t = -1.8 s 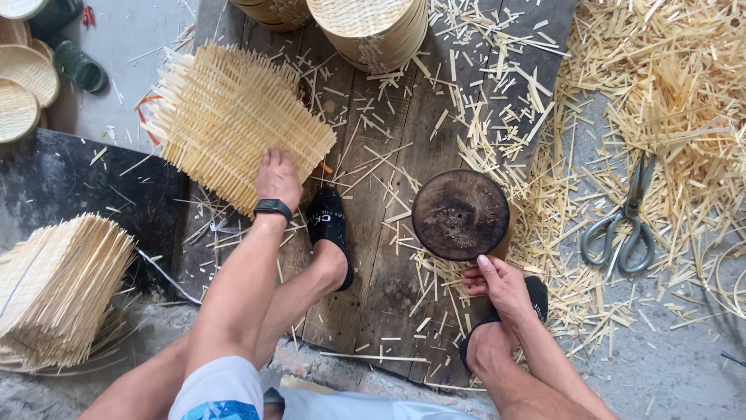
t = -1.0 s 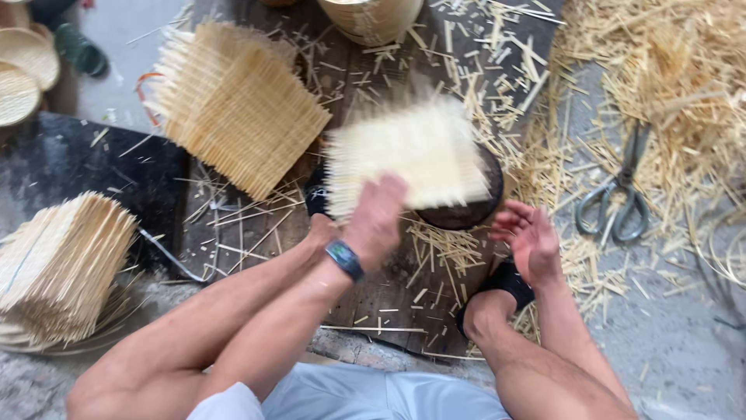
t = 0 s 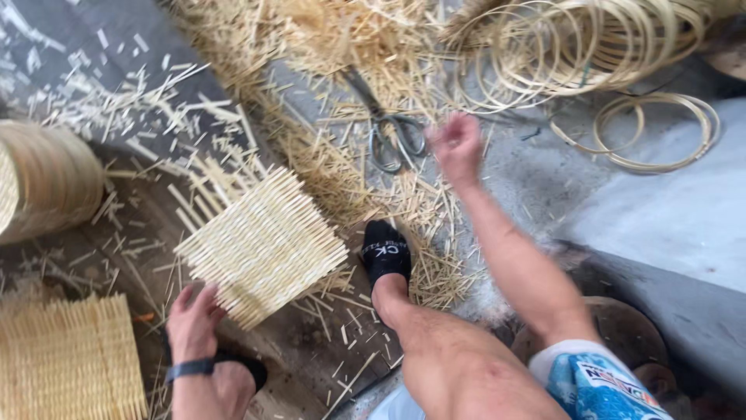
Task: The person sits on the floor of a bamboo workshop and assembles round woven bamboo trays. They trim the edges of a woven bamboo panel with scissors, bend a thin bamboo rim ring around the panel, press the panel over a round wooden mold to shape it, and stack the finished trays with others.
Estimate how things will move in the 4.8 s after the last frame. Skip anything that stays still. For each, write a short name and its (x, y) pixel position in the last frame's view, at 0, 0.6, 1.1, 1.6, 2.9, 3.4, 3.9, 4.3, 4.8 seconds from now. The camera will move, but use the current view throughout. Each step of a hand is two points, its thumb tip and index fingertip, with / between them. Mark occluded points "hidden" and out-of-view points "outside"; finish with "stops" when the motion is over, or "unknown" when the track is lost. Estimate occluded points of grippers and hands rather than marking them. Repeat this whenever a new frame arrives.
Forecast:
thin bamboo rim ring: hidden hidden hidden (451, 189) (291, 255) (266, 234) (274, 226) stops
bunch of bamboo rim rings: (536, 52) (525, 50) (450, 190) (453, 167) stops
left hand: (212, 291)/(193, 288) (160, 349)/(133, 352) (182, 325)/(158, 318) (155, 332)/(131, 331) (177, 249)/(199, 276) (205, 255)/(199, 252) (232, 249)/(225, 247) stops
right hand: (425, 133)/(447, 120) (527, 72)/(541, 56) (463, 235)/(466, 209) (490, 181)/(492, 186) (293, 152)/(327, 184) (299, 194)/(299, 184) (306, 194)/(301, 184) (307, 193)/(306, 180) (308, 193)/(309, 181)

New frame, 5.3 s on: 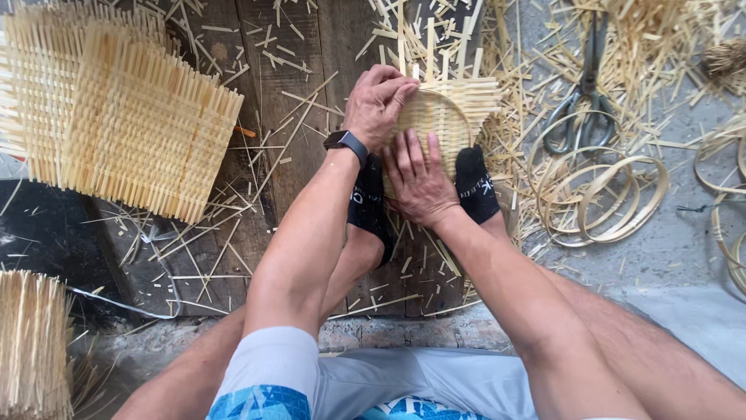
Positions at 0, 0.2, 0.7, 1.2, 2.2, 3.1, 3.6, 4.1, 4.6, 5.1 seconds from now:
woven bamboo panel with long loose strips: (429, 128) (433, 122) (417, 146) (457, 129) (440, 84) (425, 86) (439, 95) (435, 103) stops
round dark wooden mold: hidden hidden hidden hidden (432, 141) (417, 142) (431, 148) (425, 155) stops
large metal scissors: (585, 93) (585, 93) (585, 93) (585, 93) (571, 106) (526, 157) (506, 132) (497, 130) (509, 128) (510, 120)
thin bamboo rim ring: (427, 140) (425, 140) (416, 150) (448, 125) (432, 142) (417, 142) (431, 148) (425, 155) stops
left hand: (411, 89)/(414, 84) (411, 88)/(411, 84) (406, 87)/(403, 92) (435, 143)/(414, 128) (459, 167)/(445, 111) (442, 177)/(427, 114) (446, 182)/(453, 126) (430, 193)/(458, 138) (434, 189)/(453, 131) (451, 179)/(435, 115)
right hand: (385, 191)/(386, 144) (391, 192)/(393, 144) (430, 87)/(423, 93) (651, 145)/(651, 153) (550, 145)/(567, 136) (505, 172)/(533, 175) (515, 145)/(540, 139) (522, 132)/(532, 131) (519, 132)/(540, 128) (512, 144)/(546, 123)

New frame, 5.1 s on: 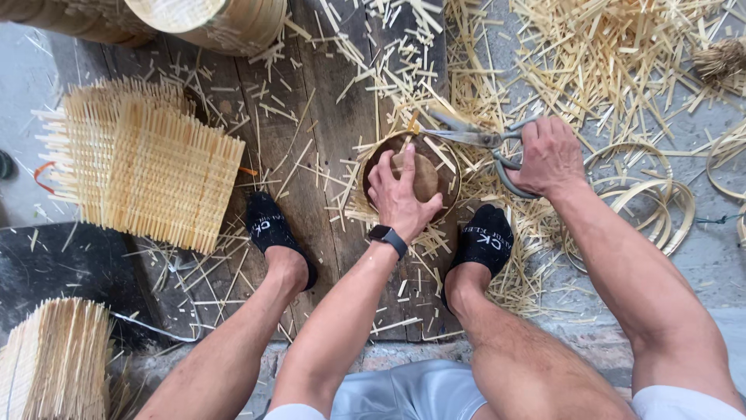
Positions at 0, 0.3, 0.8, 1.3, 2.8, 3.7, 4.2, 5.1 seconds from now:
woven bamboo panel with long loose strips: (402, 132) (398, 137) (395, 133) (391, 133) hidden hidden hidden (421, 170)
round dark wooden mold: (409, 178) (407, 183) (403, 178) (400, 178) (410, 185) (419, 190) (416, 188) (433, 196)
large metal scissors: (492, 141) (479, 150) (504, 143) (481, 154) (478, 143) (538, 111) stops
thin bamboo rim ring: (409, 178) (407, 183) (403, 178) (400, 178) (410, 185) (419, 190) (416, 187) (421, 166)
left hand: (437, 201)/(413, 143) (428, 214)/(429, 151) (436, 194)/(401, 141) (436, 200)/(405, 145) (409, 231)/(442, 185) (402, 135)/(395, 132) (375, 187)/(368, 186) (397, 197)/(391, 168)
right hand: (501, 164)/(532, 140) (503, 156)/(519, 149) (513, 157)/(535, 149) (504, 154)/(522, 152) (508, 152)/(521, 157) (455, 174)/(462, 169) (462, 192)/(463, 192) (420, 202)/(444, 168)

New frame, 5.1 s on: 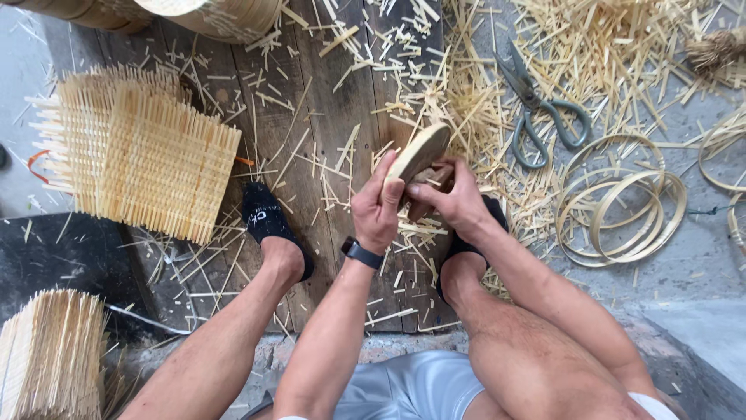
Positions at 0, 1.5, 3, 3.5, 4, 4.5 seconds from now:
woven bamboo panel with long loose strips: (417, 155) outside outside stops
woven bamboo panel: (168, 166) (168, 166) (133, 148) (397, 159) (394, 161) (398, 167)
round dark wooden mold: (429, 187) (511, 178) (402, 143) hidden hidden hidden
thin bamboo rim ring: (417, 155) outside outside stops
left hand: (393, 186)/(388, 157) (226, 13)/outside (171, 169)/(160, 148) (393, 220)/(405, 195) (349, 175)/(343, 164) (315, 171)/(290, 157)
right hand: (416, 191)/(440, 158) (562, 188)/(529, 153) (451, 170)/(444, 165) (448, 156)/(452, 143) (441, 162)/(448, 150) (605, 212)/(623, 216)

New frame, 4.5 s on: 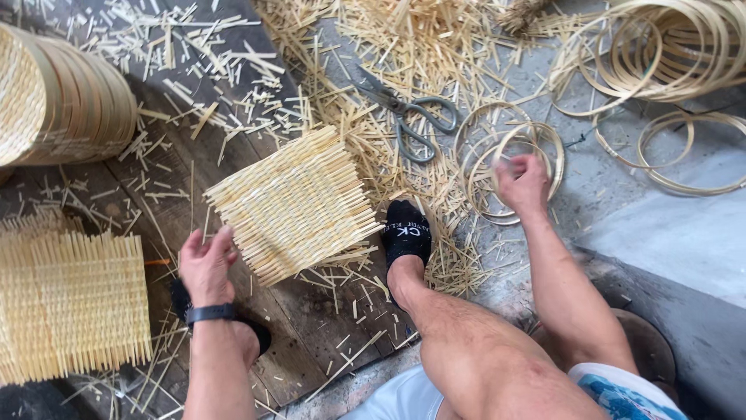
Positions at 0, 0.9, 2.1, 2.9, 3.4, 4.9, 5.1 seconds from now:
woven bamboo panel: (296, 204) (296, 204) (296, 204) (296, 204) (296, 204) (287, 200) (296, 184)
thin bamboo rim ring: (528, 166) (344, 246) (279, 274) (260, 255) (283, 196) (293, 206) (297, 199)
left hand: (229, 233)/(203, 230) (290, 197)/(312, 192) (204, 204)/(233, 217) (176, 202)/(199, 229) (253, 202)/(247, 197) (257, 203)/(248, 194) (278, 167)/(275, 153)
right hand: (499, 164)/(514, 161) (402, 207)/(403, 152) (342, 132)/(336, 169) (337, 148)/(331, 182) (336, 156)/(333, 145) (323, 195)/(319, 171) (299, 257)/(273, 212)

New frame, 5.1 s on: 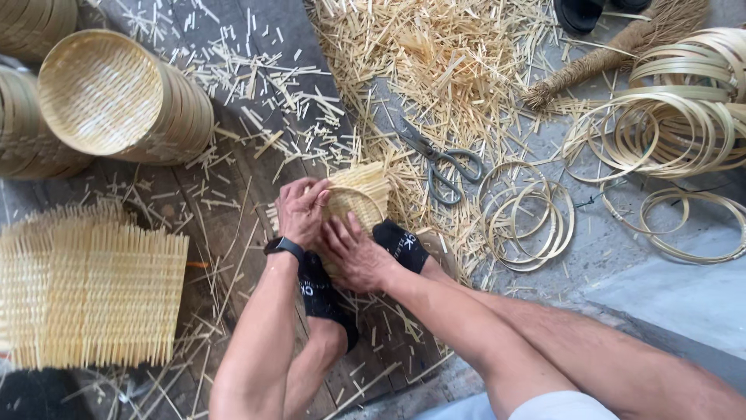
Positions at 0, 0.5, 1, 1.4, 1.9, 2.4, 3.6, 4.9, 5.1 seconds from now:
woven bamboo panel: (350, 210) (341, 238) (339, 241) (346, 200) (329, 185) (332, 189) (357, 200) (343, 195) (340, 189)
round dark wooden mold: hidden hidden hidden (338, 223) (336, 223) (342, 225) (348, 238) (346, 230) (348, 229)
large metal scissors: (437, 160) (437, 160) (437, 160) (437, 160) (433, 170) (413, 216) (383, 208) (396, 199) (380, 194)
thin bamboo rim ring: (347, 224) (340, 239) (336, 242) (339, 229) (336, 223) (342, 225) (348, 238) (344, 230) (347, 229)
left hand: (326, 196)/(325, 184) (320, 192)/(323, 188) (327, 202)/(310, 189) (347, 263)/(346, 252) (360, 216)/(311, 195) (372, 240)/(329, 199) (364, 261)/(347, 210) (363, 261)/(362, 213) (359, 262)/(368, 214)
right hand: (330, 280)/(316, 235) (333, 215)/(332, 195) (347, 175)/(348, 173) (480, 193)/(486, 191) (442, 196)/(449, 179) (398, 228)/(406, 235) (415, 216)/(420, 201) (421, 202)/(419, 194) (416, 194)/(415, 183)

